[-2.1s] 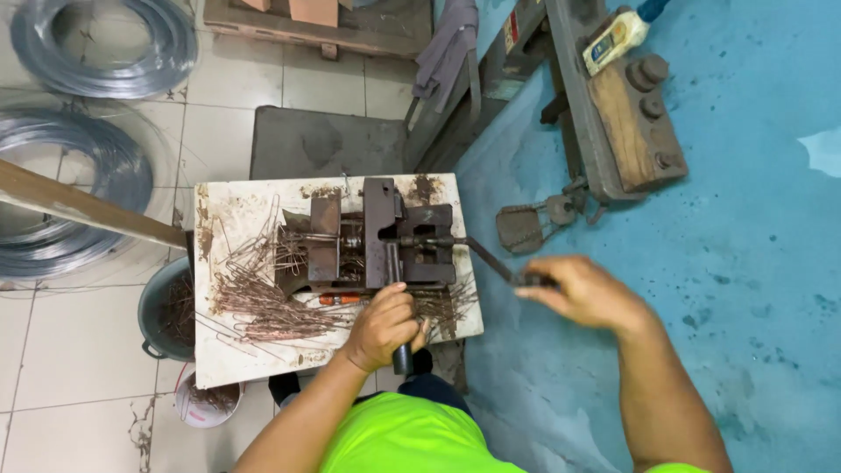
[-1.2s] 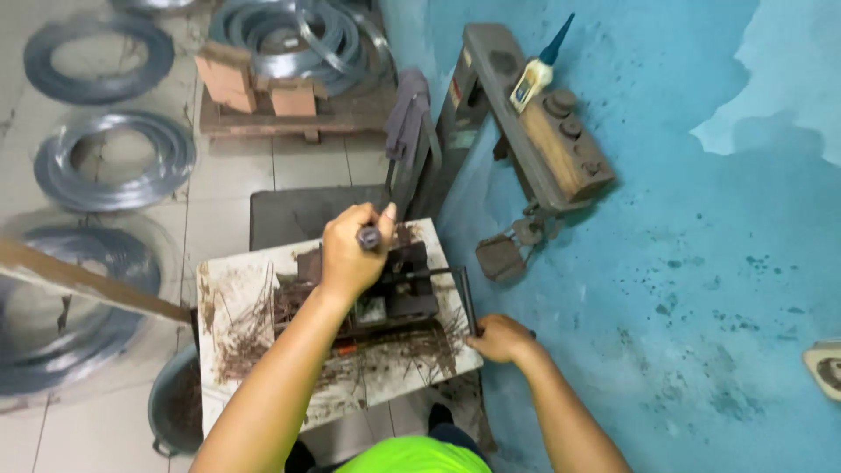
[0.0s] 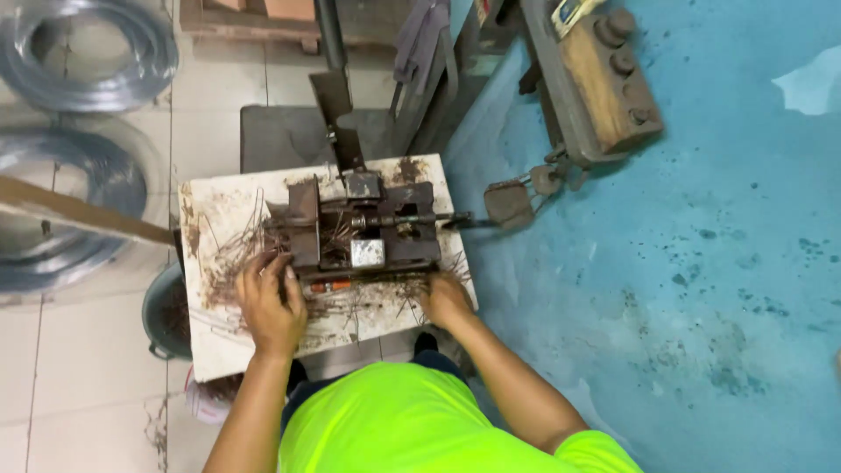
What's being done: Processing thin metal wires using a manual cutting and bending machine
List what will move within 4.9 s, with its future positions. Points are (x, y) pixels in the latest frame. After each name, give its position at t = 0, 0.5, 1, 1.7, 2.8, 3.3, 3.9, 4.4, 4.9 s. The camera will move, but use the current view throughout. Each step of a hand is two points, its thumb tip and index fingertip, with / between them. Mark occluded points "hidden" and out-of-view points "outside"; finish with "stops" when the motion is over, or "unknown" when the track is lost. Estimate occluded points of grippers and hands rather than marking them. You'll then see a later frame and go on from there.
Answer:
thin copper-colored wire: hidden hidden hidden hidden (345, 253) (341, 215) (341, 226) hidden hidden
left hand: (289, 271)/(288, 255) (260, 311)/(247, 302) (248, 290)/(232, 288) (245, 298)/(241, 292) (305, 260)/(302, 252) (305, 240)/(294, 215) (334, 237)/(325, 220) (317, 235)/(321, 219) (322, 249)/(315, 213)
right hand: (419, 294)/(429, 280) (314, 322)/(309, 308) (315, 319)/(315, 311) (323, 315)/(325, 311) (400, 257)/(397, 252) (383, 210)/(381, 210) (355, 240)/(357, 239) (449, 232)/(459, 212) (441, 231)/(454, 235)

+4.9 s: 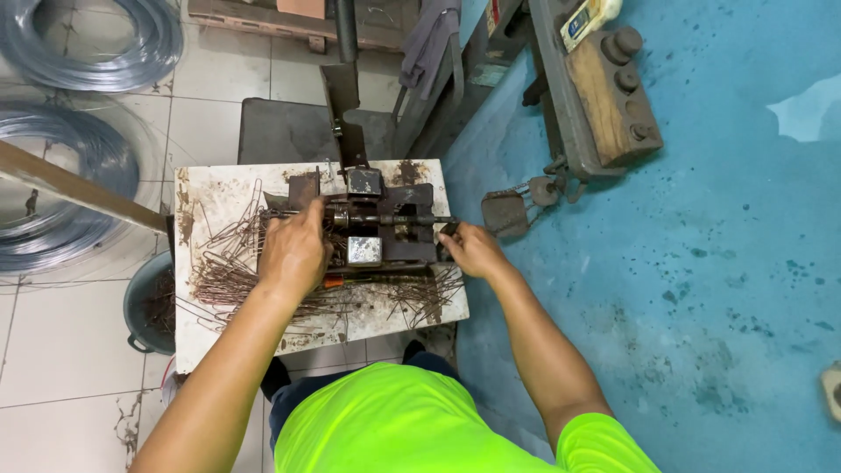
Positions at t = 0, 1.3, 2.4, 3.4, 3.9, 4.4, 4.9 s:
hinged metal lever with black handle: (344, 72) (352, 79) (372, 247) stops
black metal crank handle: (449, 227) (447, 253) (445, 183) (444, 235) (450, 182) (469, 226) (445, 252)
left hand: (324, 249)/(319, 212) (370, 31)/outside (410, 297)/(401, 301) (404, 300)/(392, 305) (406, 299)/(395, 306) stops
right hand: (442, 239)/(454, 244) (439, 313)/(451, 272) (454, 156)/(455, 142) (446, 264)/(449, 262) (461, 150)/(466, 139) (507, 254)/(502, 234) (456, 300)/(451, 286)

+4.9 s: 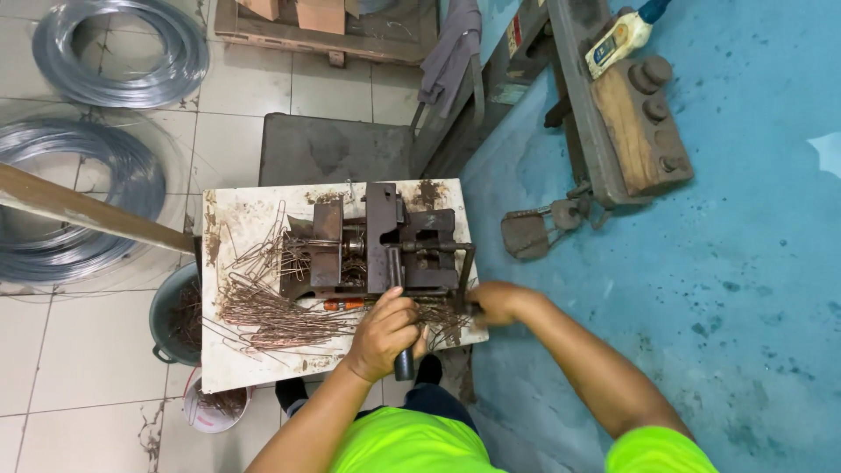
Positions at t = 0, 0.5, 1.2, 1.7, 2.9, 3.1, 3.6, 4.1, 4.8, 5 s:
hinged metal lever with black handle: (396, 272) (394, 272) (399, 263) (391, 148) (368, 106) stops
black metal crank handle: (465, 276) (475, 204) (483, 298) (527, 325) (484, 277) (469, 256) stops
left hand: (430, 327)/(420, 332) (429, 327)/(418, 333) (441, 321)/(418, 333) (434, 122)/(408, 140) (356, 256)/(352, 253) (352, 251)/(352, 240) (268, 337)/(258, 328) (260, 335)/(257, 315) (290, 345)/(290, 331) (295, 338)/(296, 330)
right hand: (476, 325)/(471, 310) (488, 172)/(491, 156) (466, 334)/(486, 343) (510, 329)/(560, 345) (467, 309)/(479, 298) (444, 317)/(458, 301) (316, 346)/(312, 330) (319, 341)/(316, 330) (338, 337)/(340, 331) (341, 333)/(342, 327)

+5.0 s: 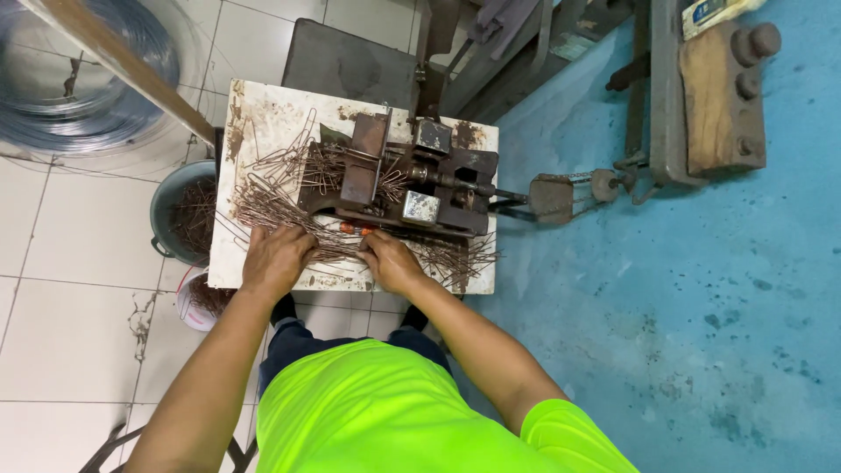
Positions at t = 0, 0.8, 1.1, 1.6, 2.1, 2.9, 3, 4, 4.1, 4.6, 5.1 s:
hinged metal lever with black handle: (442, 21) (442, 21) (442, 21) (442, 21) (442, 21) (442, 21) (442, 21) (442, 21) (442, 21) (445, 16) (450, 39)
black metal crank handle: (509, 204) (509, 204) (509, 204) (509, 204) (509, 204) (521, 197) (512, 200) (497, 205) (498, 209) (494, 224) (493, 223)
thin copper-colored wire: hidden (356, 223) (398, 216) (415, 166) (410, 170) hidden hidden hidden hidden hidden hidden
left hand: (313, 253)/(314, 246) (328, 222)/(322, 218) (371, 203)/(367, 196) (374, 182)/(375, 155) (398, 198)/(393, 163) (382, 192)/(380, 170) (383, 190)/(382, 167) (389, 189)/(402, 140) (396, 193)/(403, 136) outside outside
right hand: (361, 257)/(362, 252) (383, 244)/(380, 237) (436, 235)/(435, 230) (452, 174)/(454, 169) (432, 182)/(433, 178) (513, 220)/(529, 189) (501, 218)/(506, 209) (491, 223)/(494, 224) (481, 225)/(490, 212) (469, 275)/(482, 239) (479, 277)/(489, 244)

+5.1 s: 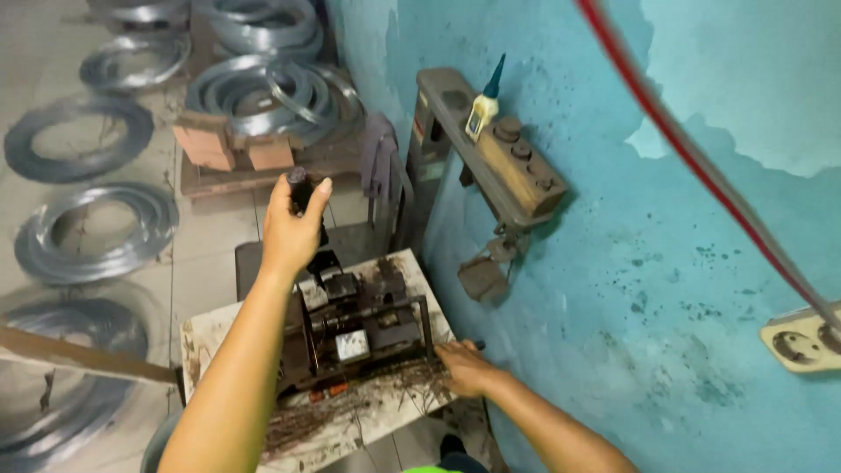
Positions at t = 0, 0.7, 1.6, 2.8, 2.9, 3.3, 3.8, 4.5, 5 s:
hinged metal lever with black handle: (310, 226) (360, 339) (358, 342) (361, 341) (360, 341) (359, 341) (359, 339) (355, 318) (313, 220)
black metal crank handle: (426, 327) (406, 264) (399, 268) (399, 299) (397, 267) (414, 316) (396, 260) (429, 312) (448, 337)
left hand: (326, 186)/(318, 184) (396, 383)/(384, 392) (392, 383)/(381, 396) (391, 381)/(382, 396) (392, 382)/(382, 396) (393, 380)/(384, 393) (395, 379)/(385, 392) (390, 336)/(377, 354) (323, 198)/(302, 192)
right hand: (439, 379)/(434, 346) (414, 238)/(414, 225) (408, 250)/(407, 241) (465, 335)/(459, 324) (447, 257)/(443, 242) (440, 359)/(447, 350) (425, 242)/(420, 229) (462, 346)/(483, 349) (452, 363)/(473, 372)

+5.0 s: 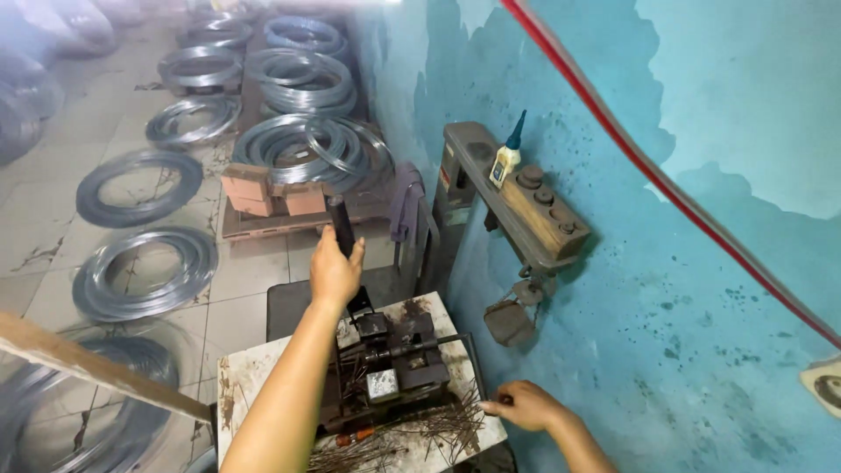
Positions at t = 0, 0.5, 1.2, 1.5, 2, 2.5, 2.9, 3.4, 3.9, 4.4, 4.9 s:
black metal crank handle: (476, 371) (464, 361) (455, 358) (455, 359) (439, 342) stops
thin copper-colored wire: hidden hidden hidden hidden hidden hidden hidden (326, 433) (357, 360) (348, 357) hidden
left hand: (360, 239)/(341, 234) (336, 284)/(332, 262) (340, 371)/(343, 380) (346, 369)/(342, 365) (309, 381)/(309, 371) outside (302, 465)/(293, 461) (293, 444)/(290, 442) (324, 386)/(317, 375) (341, 390)/(334, 361) (348, 378)/(345, 365)
right hand: (479, 402)/(500, 414) (466, 403)/(481, 392) (454, 407)/(468, 380) (456, 410)/(467, 379) (403, 434)/(419, 415) outside/(328, 463) (335, 467)/(331, 459) (363, 433)/(358, 429) (402, 355)/(403, 351) (372, 352)/(372, 348) (349, 414)/(350, 403)

